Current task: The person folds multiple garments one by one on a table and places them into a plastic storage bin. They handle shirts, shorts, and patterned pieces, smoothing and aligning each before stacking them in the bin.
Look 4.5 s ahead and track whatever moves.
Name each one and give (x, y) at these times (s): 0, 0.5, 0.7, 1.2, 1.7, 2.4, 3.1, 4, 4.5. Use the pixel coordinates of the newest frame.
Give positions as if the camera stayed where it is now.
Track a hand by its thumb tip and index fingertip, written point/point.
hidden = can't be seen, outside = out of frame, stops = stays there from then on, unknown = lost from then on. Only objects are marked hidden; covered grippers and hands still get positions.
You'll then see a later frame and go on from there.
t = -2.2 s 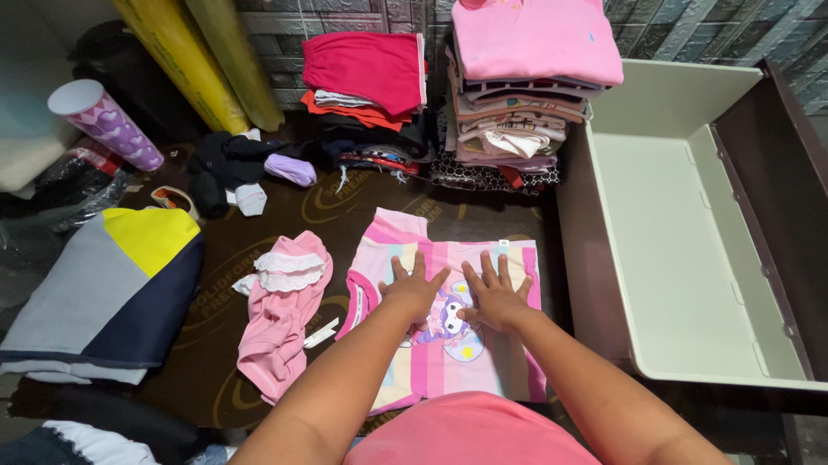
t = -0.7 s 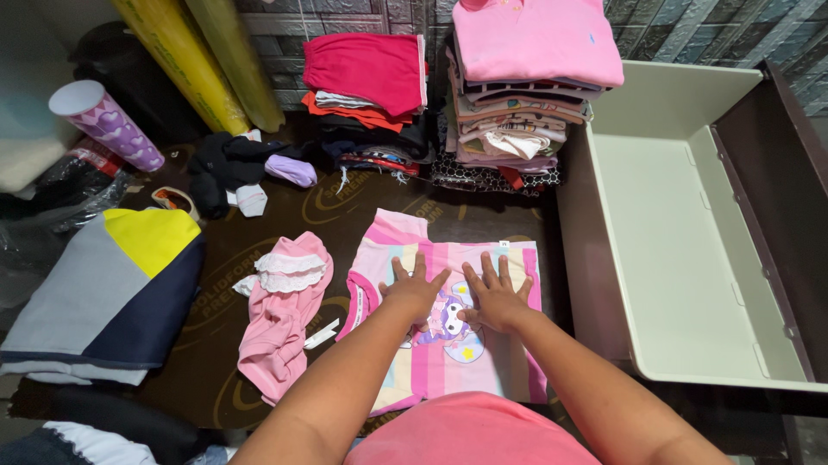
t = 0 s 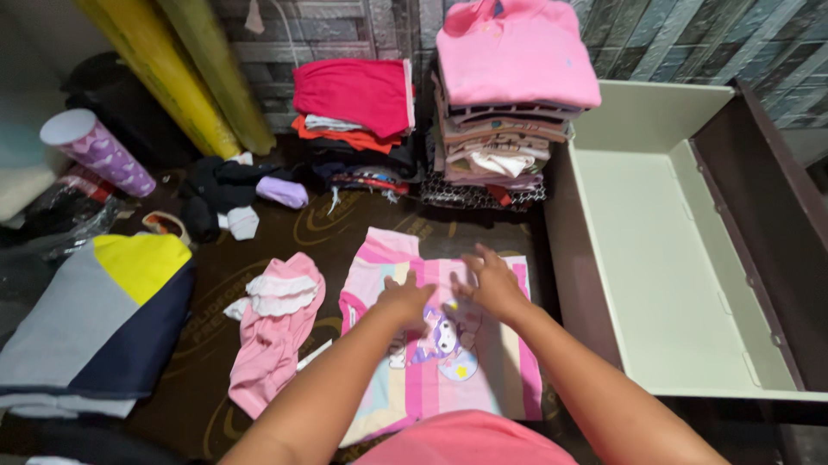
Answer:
folded clothes bundle topped by a pink polo shirt: (515, 58) (515, 58) (515, 58) (528, 64) (531, 58) (530, 58) (642, 93) (608, 186) (605, 202)
left hand: (420, 335)/(432, 286) (449, 119)/(437, 111) (461, 92)/(453, 87) (453, 81)/(458, 107) (478, 49)/(517, 89) (518, 39)/(471, 62) (605, 41)/(604, 48) (586, 158)/(548, 145) (599, 188)/(566, 171)
right hand: (455, 288)/(463, 254) (517, 118)/(529, 74) (502, 128)/(507, 49) (512, 121)/(502, 57) (523, 79)/(527, 36) (631, 54)/(621, 73) (803, 65)/(725, 30) (694, 175)/(677, 170) (648, 206)/(663, 192)

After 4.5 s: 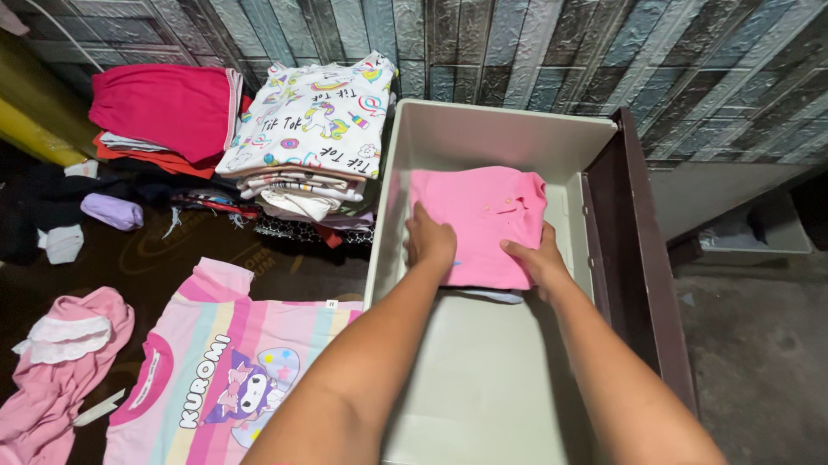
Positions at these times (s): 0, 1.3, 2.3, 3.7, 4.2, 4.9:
folded clothes bundle topped by a pink polo shirt: (479, 229) (464, 208) (454, 269) stops
folded clothes bundle topped by a unicorn Tik Tok print shirt: (310, 121) (310, 121) (284, 154) (333, 106) (488, 160) (473, 193)
left hand: (445, 227)/(416, 202) (471, 195)/(452, 153) (289, 202)/(304, 210) (311, 118)/(284, 99) (430, 149)/(437, 134) (456, 171)/(458, 140)
right hand: (506, 246)/(536, 224) (470, 215)/(481, 189) (330, 191)/(323, 168) (454, 97)/(378, 91) (548, 147)/(532, 117) (512, 193)/(545, 170)

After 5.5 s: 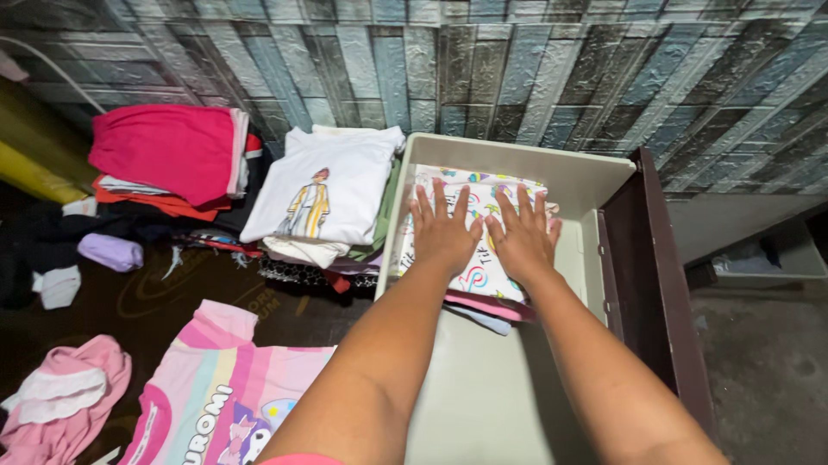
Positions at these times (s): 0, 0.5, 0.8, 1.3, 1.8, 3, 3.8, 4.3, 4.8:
folded clothes bundle topped by a unicorn Tik Tok print shirt: (476, 235) (467, 301) stops
folded clothes bundle topped by a white shirt with a yellow figure: (323, 191) (323, 191) (340, 203) (340, 203) (332, 203) (379, 166) (492, 233) (489, 224) (482, 228)
left hand: (481, 220)/(464, 185) (358, 208)/(360, 197) (278, 257)/(278, 250) (312, 254)/(323, 252) (296, 241)/(320, 260) (313, 174)/(336, 160) (440, 190)/(421, 143) (490, 212)/(480, 180) (477, 208)/(458, 174)
right hand: (489, 220)/(500, 194) (382, 257)/(384, 212) (335, 296)/(298, 257) (333, 277)/(313, 229) (334, 263)/(320, 211) (529, 163)/(450, 157) (540, 251)/(563, 223) (546, 236)/(569, 211) (485, 217)/(503, 186)

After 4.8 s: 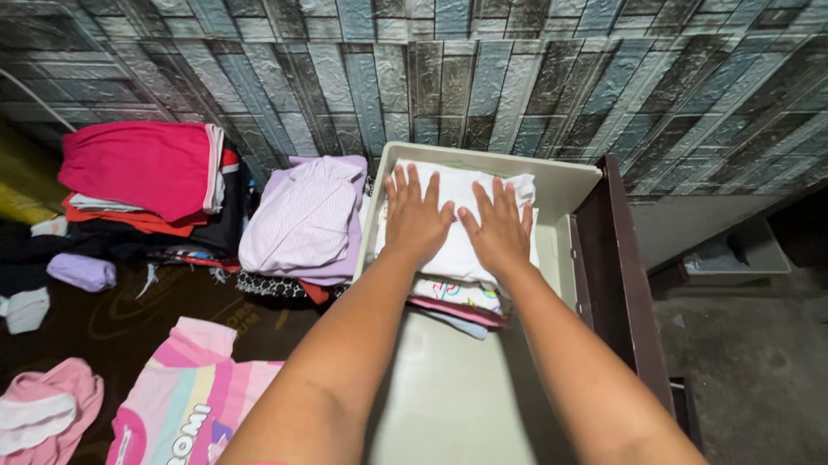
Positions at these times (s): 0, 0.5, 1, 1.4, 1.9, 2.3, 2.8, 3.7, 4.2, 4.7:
folded clothes bundle topped by a lilac striped garment: (305, 220) (305, 220) (305, 220) (325, 226) (318, 220) (311, 219) (303, 193) (554, 224) (572, 223) (552, 235)
left hand: (451, 203)/(433, 172) (442, 205)/(431, 175) (267, 243)/(270, 245) (302, 258)/(308, 266) (298, 242)/(302, 249) (291, 225)/(283, 254) (290, 201)/(243, 194) (508, 233)/(473, 202) (527, 242)/(532, 220) (537, 232)/(522, 186)
right hand: (458, 211)/(475, 183) (457, 211)/(469, 182) (310, 262)/(296, 240) (312, 275)/(295, 257) (327, 256)/(302, 233) (323, 255)/(298, 234) (330, 199)/(347, 180) (576, 236)/(562, 201) (571, 249)/(618, 193) (546, 242)/(591, 198)

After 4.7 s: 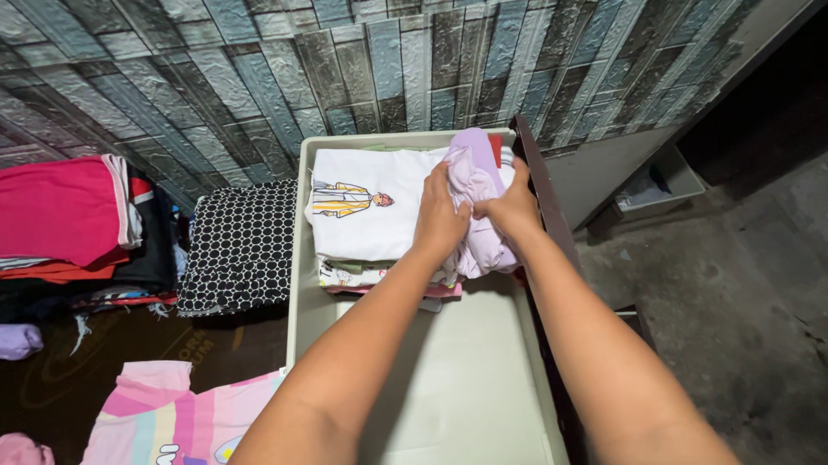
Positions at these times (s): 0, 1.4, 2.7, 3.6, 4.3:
folded clothes bundle topped by a lilac striped garment: (483, 204) (487, 206) (481, 227) stops
folded clothes bundle topped by a black-and-white circle pattern garment: (242, 248) (242, 248) (242, 248) (236, 235) (179, 250)
left hand: (466, 204)/(443, 161) (407, 189)/(401, 165) (198, 286)/(191, 284) (238, 245)/(243, 278) (176, 247)/(140, 261)
right hand: (477, 211)/(513, 161) (460, 186)/(464, 157) (228, 300)/(224, 294) (261, 272)/(257, 266) (217, 230)/(228, 212)

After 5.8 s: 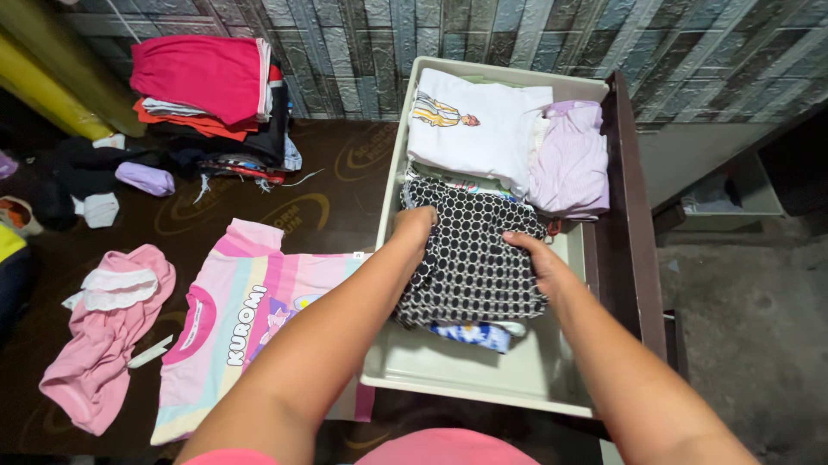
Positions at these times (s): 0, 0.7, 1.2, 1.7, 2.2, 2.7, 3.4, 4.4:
folded clothes bundle topped by a black-and-white circle pattern garment: (471, 256) (459, 258) (456, 255) (467, 252) (468, 261) (470, 263) (492, 269) (492, 269)
pale plastic storage bin with a brown front: (511, 243) (511, 243) (511, 243) (507, 246) (508, 258) (511, 249) (541, 249) (541, 249)
left hand: (434, 218)/(429, 222) (473, 230)/(451, 200) (462, 221)/(450, 195) (399, 231)/(389, 175) (400, 268)/(395, 211) (403, 255)/(394, 211) (359, 219)/(349, 194) (232, 298)/(225, 271)
right hand: (504, 238)/(497, 242) (495, 225)/(538, 204) (476, 235)/(497, 205) (459, 325)/(418, 262) (472, 327)/(419, 274) (400, 304)/(399, 248) (387, 204)/(387, 188) (253, 277)/(261, 252)

